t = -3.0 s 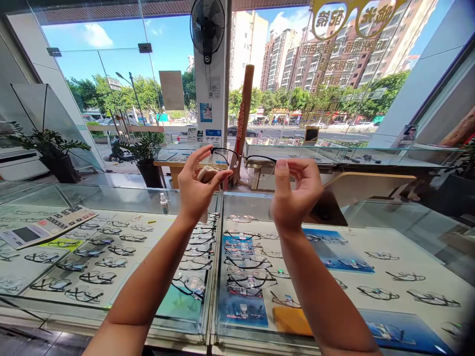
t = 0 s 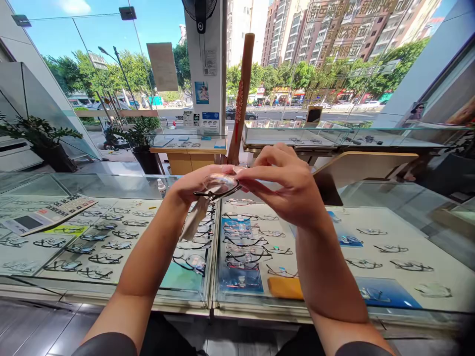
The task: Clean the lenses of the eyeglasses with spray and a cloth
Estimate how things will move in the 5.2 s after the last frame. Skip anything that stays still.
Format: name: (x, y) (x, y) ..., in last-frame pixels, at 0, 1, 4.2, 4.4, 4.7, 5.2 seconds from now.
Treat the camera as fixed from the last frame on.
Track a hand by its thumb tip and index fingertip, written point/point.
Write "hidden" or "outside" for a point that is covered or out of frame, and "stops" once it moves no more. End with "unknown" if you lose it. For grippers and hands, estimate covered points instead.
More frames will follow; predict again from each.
black-framed eyeglasses: (221, 188) (238, 208) (242, 210) stops
thin metal-framed eyeglasses: (240, 203) hidden (227, 187) (228, 186) (233, 179) (234, 173)
beige cleaning cloth: (202, 205) (215, 185) hidden hidden (256, 265) (195, 206)
left hand: (237, 170)/(236, 182) (230, 194)/(207, 203) unknown
right hand: (241, 181)/(234, 180) (245, 205)/(244, 208) (233, 183)/(231, 188) (234, 183)/(231, 188) (243, 179)/(238, 182) (243, 174)/(235, 176)

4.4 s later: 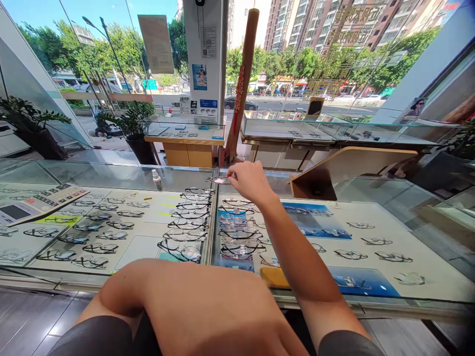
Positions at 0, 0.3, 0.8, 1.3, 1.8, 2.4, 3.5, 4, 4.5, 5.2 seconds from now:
thin metal-framed eyeglasses: (224, 179) (230, 172) (231, 166) (229, 165) (231, 158) (245, 163) (254, 142) (267, 150) (250, 159) (252, 168)
beige cleaning cloth: hidden (251, 263) (189, 201) (194, 203) (193, 191) (191, 149) hidden (185, 203) (126, 234) (117, 230)
right hand: (230, 176)/(227, 181) (240, 173)/(234, 176) (239, 168)/(232, 169) (235, 166)/(227, 167) (235, 153)/(233, 160) (245, 160)/(250, 167) (263, 134)/(258, 139) (281, 128)/(273, 135) (252, 154)/(254, 161) (252, 163)/(256, 171)

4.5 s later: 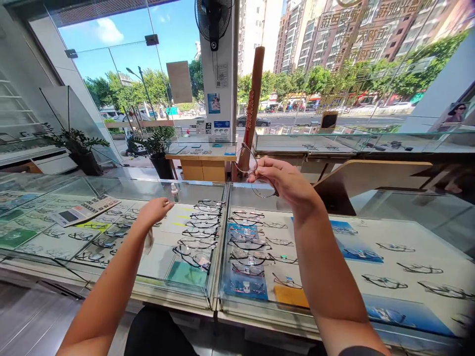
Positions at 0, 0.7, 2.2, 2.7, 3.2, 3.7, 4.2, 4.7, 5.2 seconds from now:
thin metal-framed eyeglasses: (254, 172) (255, 180) (236, 159) (231, 152) (238, 151) (241, 148) stops
left hand: (180, 200)/(169, 208) (251, 193)/(249, 148) (232, 167)/(206, 144) (228, 163)/(200, 142) (231, 161)/(210, 139) (228, 158)/(212, 141) (229, 160)/(215, 143) stops

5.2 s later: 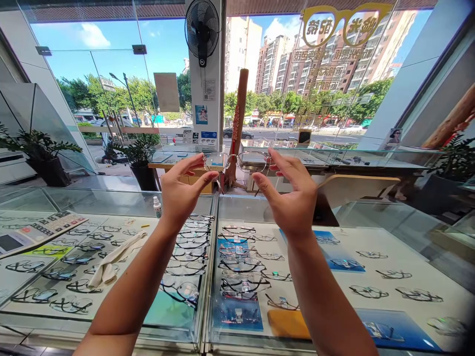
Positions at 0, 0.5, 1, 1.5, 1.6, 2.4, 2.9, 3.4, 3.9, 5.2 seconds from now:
left hand: (219, 174)/(205, 155) (220, 174)/(206, 155) (220, 174)/(201, 153) (220, 174)/(200, 155) (220, 173)/(200, 154) (219, 172)/(203, 154) (220, 175)/(206, 156) (221, 175)/(207, 159) (224, 176)/(201, 160) (219, 175)/(193, 153)
right hand: (255, 173)/(264, 147) (256, 175)/(265, 146) (254, 174)/(259, 148) (251, 174)/(254, 153) (251, 174)/(254, 153) (254, 174)/(260, 149) (256, 174)/(263, 148) (258, 174)/(265, 148) (260, 175)/(261, 150) (251, 179)/(259, 148)

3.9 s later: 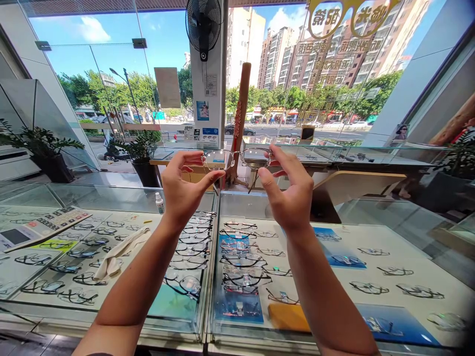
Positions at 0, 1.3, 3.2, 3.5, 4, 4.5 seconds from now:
thin metal-framed eyeglasses: (236, 158) (233, 159) (243, 185) (249, 199) (232, 214) (219, 219)
small white spray bottle: (159, 202) (159, 202) (162, 201) (163, 199) (190, 209) (207, 220)
left hand: (226, 172)/(203, 155) (221, 170)/(195, 148) (170, 198)/(165, 195) (172, 198)/(168, 197) (183, 188)/(192, 219) (213, 207)/(204, 231)
right hand: (262, 170)/(264, 146) (253, 174)/(262, 143) (247, 181)/(242, 186) (252, 198)/(250, 201) (231, 212)/(230, 214) (220, 221)/(220, 227)

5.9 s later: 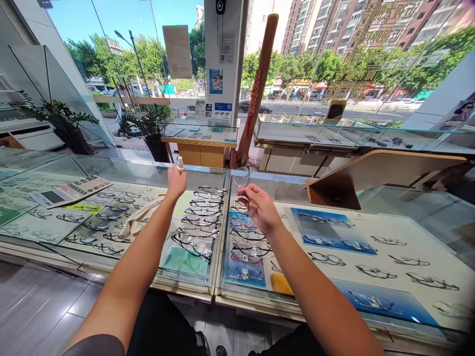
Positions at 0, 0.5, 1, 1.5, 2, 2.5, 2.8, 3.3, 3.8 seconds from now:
thin metal-framed eyeglasses: (243, 188) (244, 186) (248, 186) (248, 184) (252, 184) (263, 147) (273, 147) (252, 154) (263, 142)
beige cleaning cloth: (138, 221) (138, 221) (138, 221) (151, 209) (151, 204) (198, 168) (224, 166) (226, 169) (251, 182)
small white spray bottle: (180, 166) (176, 177) stops
left hand: (186, 173)/(185, 170) (181, 183)/(178, 176) (182, 185)/(179, 175) (163, 202)/(161, 198) (159, 188)/(154, 190) (204, 128)/(189, 136) (223, 128)/(207, 140) (229, 130)/(213, 146) (252, 145)/(235, 158)
right hand: (245, 187)/(244, 193) (245, 186)/(245, 191) (247, 186)/(248, 191) (248, 186)/(247, 190) (253, 185)/(251, 188) (269, 143)/(271, 154) (275, 142)/(274, 152) (247, 149)/(246, 158) (259, 138)/(257, 146)

